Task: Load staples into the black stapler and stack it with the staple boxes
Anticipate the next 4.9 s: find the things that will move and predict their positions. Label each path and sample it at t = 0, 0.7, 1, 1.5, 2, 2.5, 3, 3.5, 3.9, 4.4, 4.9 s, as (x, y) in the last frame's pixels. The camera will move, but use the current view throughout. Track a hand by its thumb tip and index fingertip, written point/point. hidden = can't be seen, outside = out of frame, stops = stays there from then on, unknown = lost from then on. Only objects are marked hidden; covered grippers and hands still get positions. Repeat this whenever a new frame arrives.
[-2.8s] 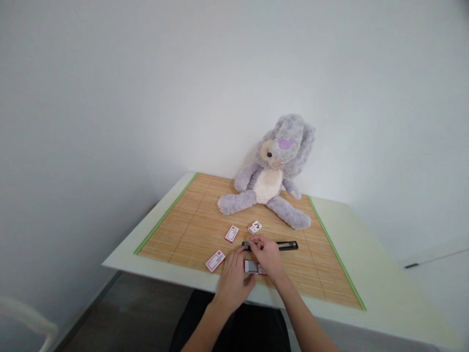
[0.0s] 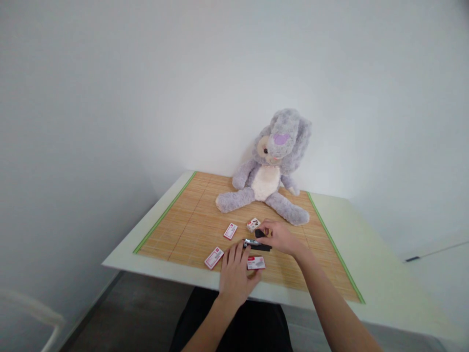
black stapler: (259, 242) (260, 243) (270, 250) (271, 249) (272, 249) (273, 249) (273, 249) (274, 249) (273, 249) (256, 250) (221, 240)
red and white staple box with sliding tray: (256, 263) (256, 267) (229, 269) (229, 257) (226, 244) (198, 237) (202, 241) stops
red and white staple box: (214, 257) (214, 257) (217, 255) (222, 250) hidden hidden hidden (191, 240) stops
red and white staple box: (230, 231) (230, 231) (230, 231) (230, 231) (221, 227) (194, 222) (199, 225) stops
small white staple box with black picture: (254, 224) (254, 224) (254, 224) (254, 224) (254, 224) (254, 224) (254, 224) (249, 221) (213, 222) (206, 224) (206, 224)
left hand: (260, 269)/(253, 247) (256, 274)/(254, 263) (226, 273)/(225, 264) (227, 262)/(226, 241) (228, 246)/(225, 230) (200, 238)/(195, 224) (208, 239)/(202, 223) (249, 229)/(255, 223) (213, 226)/(216, 222) (198, 227)/(197, 220) (200, 230)/(200, 222)
right hand: (259, 241)/(261, 237) (262, 247)/(261, 242) (271, 253)/(270, 246) (272, 254)/(271, 246) (272, 253)/(272, 247) (274, 253)/(273, 248) (274, 252)/(274, 248) (274, 251)/(275, 249) (273, 252)/(274, 249) (252, 263)/(254, 252) (221, 256)/(223, 242)

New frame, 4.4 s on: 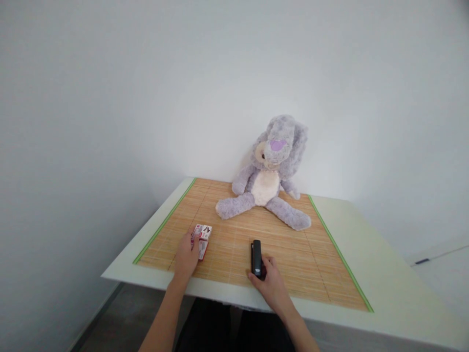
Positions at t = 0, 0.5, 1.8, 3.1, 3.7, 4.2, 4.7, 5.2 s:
black stapler: (256, 258) (222, 248) (210, 246) stops
left hand: (197, 236)/(197, 228) (199, 238)/(199, 230) (197, 239)/(199, 232) (260, 258)/(260, 243) (259, 256)/(253, 238) (259, 256)/(253, 237) unknown
right hand: (254, 272)/(255, 259) (222, 265)/(223, 250) (208, 264)/(213, 248) (263, 259)/(268, 241) (264, 258)/(273, 242) stops

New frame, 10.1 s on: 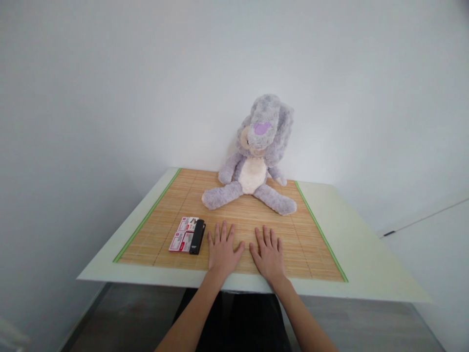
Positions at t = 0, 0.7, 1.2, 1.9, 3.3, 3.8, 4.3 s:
black stapler: (198, 237) (198, 237) (198, 237) (227, 228) (252, 231) (258, 233) (257, 231)
right hand: (254, 245)/(259, 229) (252, 246)/(259, 230) (214, 245)/(223, 229) (235, 232)/(233, 225) (265, 223)/(264, 217) (282, 233)/(279, 226) (291, 242)/(288, 233)

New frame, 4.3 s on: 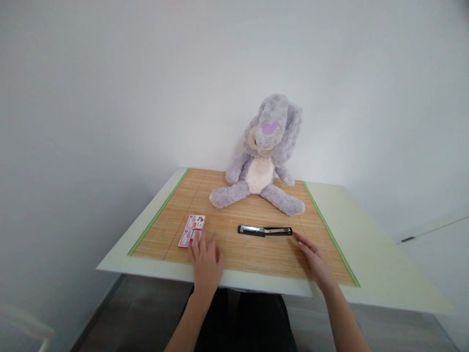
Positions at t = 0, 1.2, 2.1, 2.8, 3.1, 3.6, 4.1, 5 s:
red and white staple box with sliding tray: (196, 238) (260, 253) (258, 253) (261, 253) (260, 252) (249, 251) (261, 252) (261, 252)
strip of metal staples: hidden hidden hidden hidden hidden (252, 251) (248, 236) (246, 225)
left hand: (219, 249)/(220, 235) (253, 261)/(261, 242) (251, 260)/(251, 246) (251, 261)/(246, 235) (256, 261)/(250, 232) (253, 260)/(249, 240) stops
right hand: (299, 243)/(296, 234) (272, 254)/(269, 257) unknown

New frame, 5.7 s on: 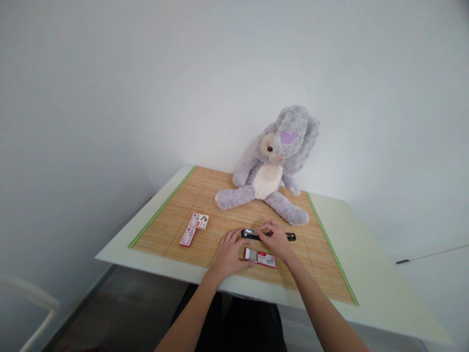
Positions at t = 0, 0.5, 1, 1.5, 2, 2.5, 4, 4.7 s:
black stapler: (268, 236) (268, 236) (268, 236) (267, 235) (269, 235) (264, 234) (256, 234) (256, 234)
red and white staple box with sliding tray: (262, 258) (262, 258) (262, 258) (262, 258) (262, 258) (262, 258) (260, 257) (253, 254)
right hand: (259, 232)/(259, 232) (260, 234)/(260, 235) (257, 235)/(254, 236) (280, 229)/(281, 218) (292, 239)/(289, 233) (281, 232)/(278, 225) (267, 252)/(267, 240) (257, 260)/(256, 252)

